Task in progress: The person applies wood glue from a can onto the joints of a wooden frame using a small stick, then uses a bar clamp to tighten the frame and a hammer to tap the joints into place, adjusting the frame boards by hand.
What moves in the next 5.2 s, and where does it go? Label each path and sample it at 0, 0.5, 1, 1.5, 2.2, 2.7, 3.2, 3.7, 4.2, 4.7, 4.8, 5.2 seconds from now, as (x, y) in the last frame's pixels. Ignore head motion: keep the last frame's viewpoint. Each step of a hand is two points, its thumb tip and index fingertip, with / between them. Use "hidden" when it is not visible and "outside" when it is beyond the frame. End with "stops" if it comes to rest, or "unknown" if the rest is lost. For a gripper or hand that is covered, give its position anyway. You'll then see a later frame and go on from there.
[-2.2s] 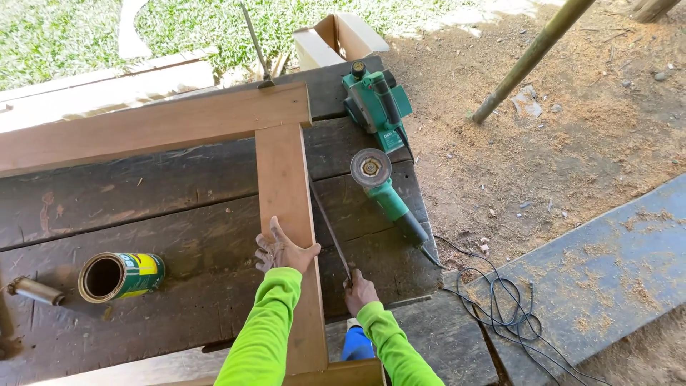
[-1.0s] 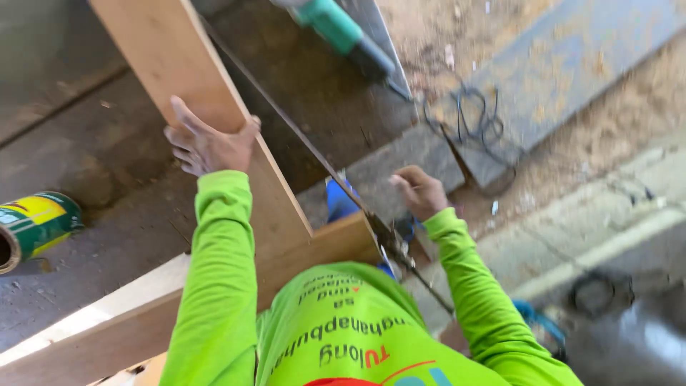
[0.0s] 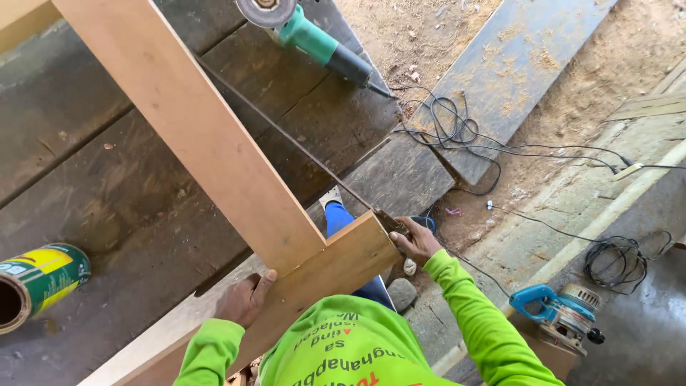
long metal bar clamp: (305, 152) (310, 146) (303, 124) outside (239, 148) (326, 299) (317, 294) (316, 293) (326, 324) (324, 315) (324, 314) (318, 306)
wooden frame: (193, 139) (219, 132) (224, 119) (222, 110) (229, 162) (200, 153) (192, 139) (208, 145) (208, 165) (199, 160) (198, 155) (200, 141)
left hand: (271, 274)/(263, 287) (274, 269)/(266, 283) (270, 256)/(258, 276) (265, 253)/(260, 258) (260, 261)/(248, 279) (260, 265)/(246, 278) (258, 257)/(241, 273) (270, 283)/(253, 273) (267, 231)/(238, 234) (268, 221)/(258, 223) (265, 219)/(257, 223) (270, 215)/(258, 228)
right hand: (393, 236)/(394, 221) (405, 246)/(402, 220) (394, 248)/(398, 213) (357, 277)/(348, 263) (307, 305)/(314, 286) (314, 307)/(324, 284) (307, 304)/(322, 278) (303, 309)/(316, 275) (352, 318)/(349, 304) (362, 332)/(354, 339) (361, 332)/(351, 338) (341, 326)/(339, 335)

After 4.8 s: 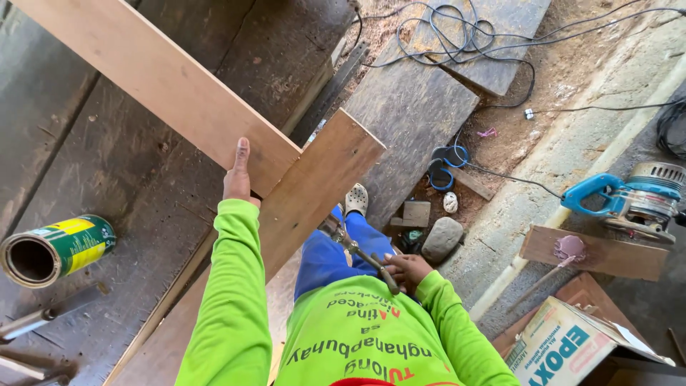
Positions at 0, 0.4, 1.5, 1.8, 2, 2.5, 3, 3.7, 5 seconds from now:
long metal bar clamp: (348, 242) (348, 238) (353, 219) (361, 221) (361, 221) (364, 222) (352, 221) (333, 206) (348, 223)
wooden frame: (171, 91) (170, 77) (170, 19) (184, 30) (185, 33) (159, 20) (129, 19) (127, 10) (142, 27)
left hand: (240, 140)/(251, 154) (250, 137)/(256, 161) (262, 111)/(269, 135) (275, 115)/(278, 144) (277, 114)/(279, 147) (270, 111)/(273, 140) (254, 114)/(262, 132) (250, 116)/(256, 126) (245, 115)/(252, 119)
right hand: (389, 255)/(382, 263) (373, 254)/(374, 264) (410, 260)/(392, 260) (402, 235)/(385, 239) (410, 237)/(405, 231) (410, 273)/(405, 266) (393, 253)/(403, 240) (327, 223)/(341, 203) (373, 259)/(384, 242)

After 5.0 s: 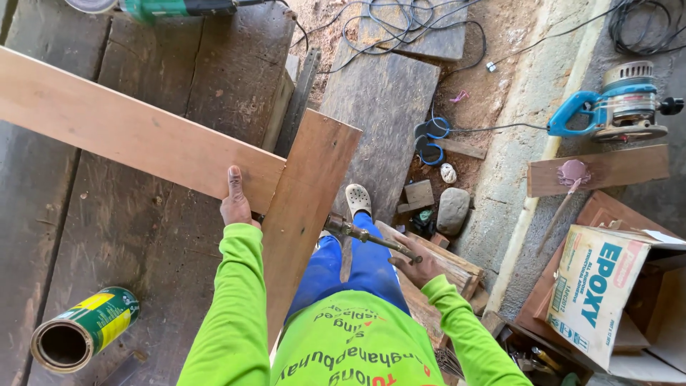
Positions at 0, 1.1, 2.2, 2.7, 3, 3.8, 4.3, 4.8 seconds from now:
long metal bar clamp: (359, 233) (360, 234) (373, 233) (370, 233) (372, 230) (381, 233) (356, 246) (346, 254)
wooden frame: (134, 134) (136, 135) (138, 138) (134, 145) (130, 142) (151, 135) (121, 152) (121, 152)
left hand: (232, 169)/(242, 175) (244, 171)/(248, 183) (253, 174)/(260, 192) (252, 176)/(260, 194) (252, 178)/(264, 202) (250, 283)/(251, 283) (326, 301)/(322, 283) (429, 314)/(425, 307)
right hand: (394, 255)/(398, 236) (403, 249)/(408, 236) (410, 230)/(411, 217) (402, 248)/(407, 235) (405, 225)/(409, 245) (408, 230)/(412, 232) (393, 251)/(395, 226) (374, 271)/(384, 243)

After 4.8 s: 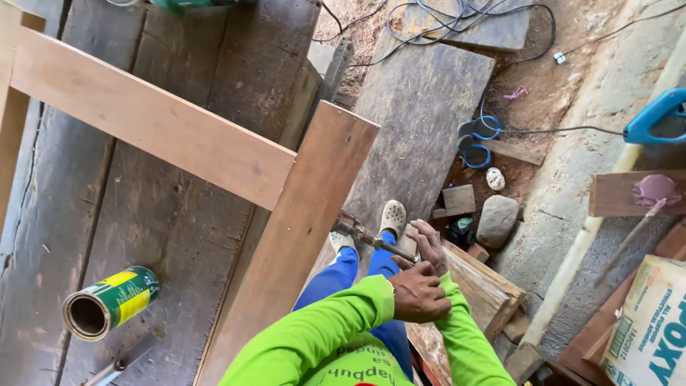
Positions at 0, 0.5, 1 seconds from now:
long metal bar clamp: (367, 237) (370, 230) (361, 212)
left hand: (441, 315)/(439, 307) (465, 291)/(464, 282) (448, 206)/(448, 204)
right hand: (393, 258)/(408, 232) (391, 244)/(402, 238) (420, 272)/(409, 269)

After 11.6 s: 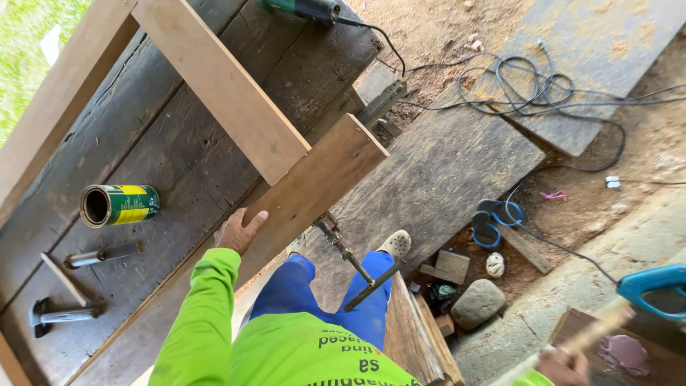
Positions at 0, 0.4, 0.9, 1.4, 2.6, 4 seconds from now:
small wooden glue stick: hidden (380, 207) (370, 190) (370, 185) (369, 184) (463, 209)
left hand: (264, 214)/(246, 207) (275, 228)/(264, 215) (268, 227)/(274, 223) (270, 224)/(275, 220) stops

